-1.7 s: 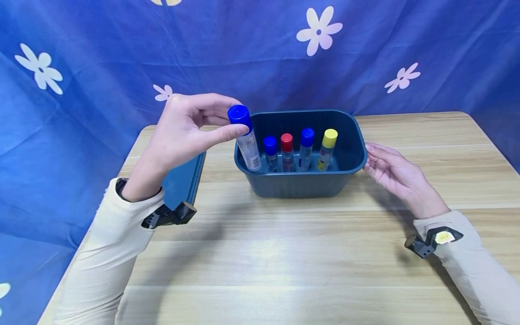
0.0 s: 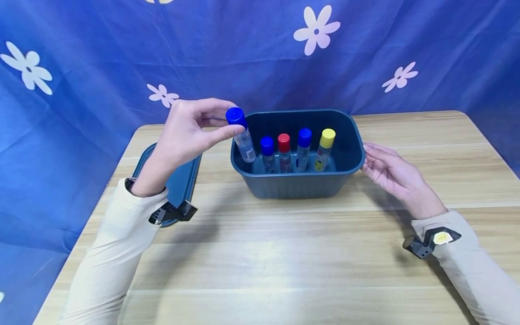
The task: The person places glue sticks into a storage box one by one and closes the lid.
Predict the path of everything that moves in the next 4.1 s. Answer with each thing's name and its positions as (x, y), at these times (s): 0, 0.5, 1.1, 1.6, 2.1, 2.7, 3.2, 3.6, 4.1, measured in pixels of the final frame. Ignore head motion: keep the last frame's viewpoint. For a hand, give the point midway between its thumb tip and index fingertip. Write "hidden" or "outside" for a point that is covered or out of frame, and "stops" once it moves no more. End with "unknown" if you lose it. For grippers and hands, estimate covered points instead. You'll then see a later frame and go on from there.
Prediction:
blue-capped glue stick: (241, 135) (243, 139) (246, 141) (251, 145) (253, 148) (254, 150) (255, 153) stops
left hand: (226, 121) (229, 126) (233, 128) (238, 131) (240, 134) (242, 137) (244, 144) stops

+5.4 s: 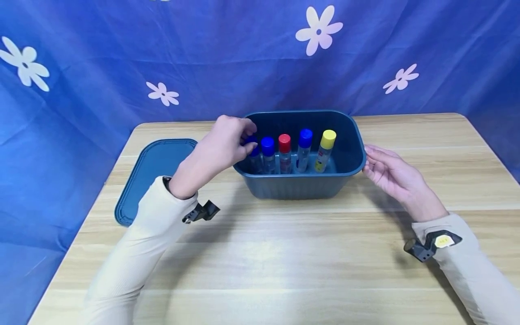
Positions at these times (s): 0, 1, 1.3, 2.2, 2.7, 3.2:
left hand: (240, 138) (146, 160) (121, 177) (105, 201) (101, 207) (95, 208)

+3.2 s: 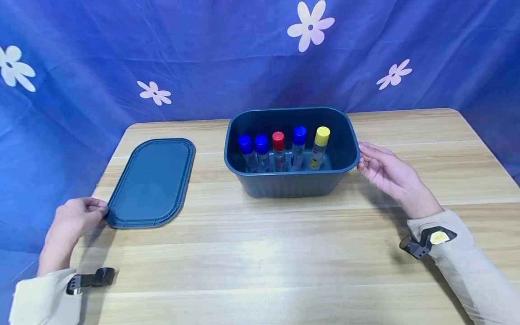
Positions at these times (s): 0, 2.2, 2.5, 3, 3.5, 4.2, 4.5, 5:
dark teal storage box lid: (153, 181) (155, 156) (158, 138) (172, 127) (182, 113) (220, 101) (240, 105) (274, 114)
left hand: (87, 210) (103, 184) (105, 171) (114, 159) (119, 146) (150, 129) (166, 128) (201, 130)

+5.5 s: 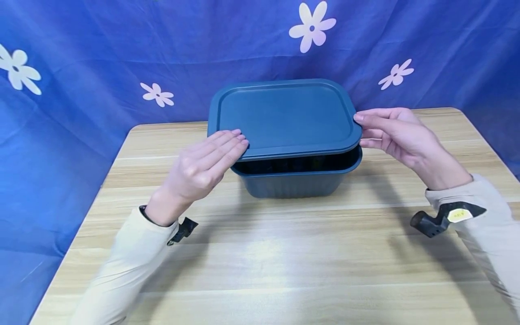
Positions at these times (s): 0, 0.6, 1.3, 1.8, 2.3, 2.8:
dark teal storage box lid: (284, 118) (293, 127) (291, 134) (294, 135) stops
left hand: (226, 144) (215, 132) (212, 136) (216, 133) (220, 136) (223, 123)

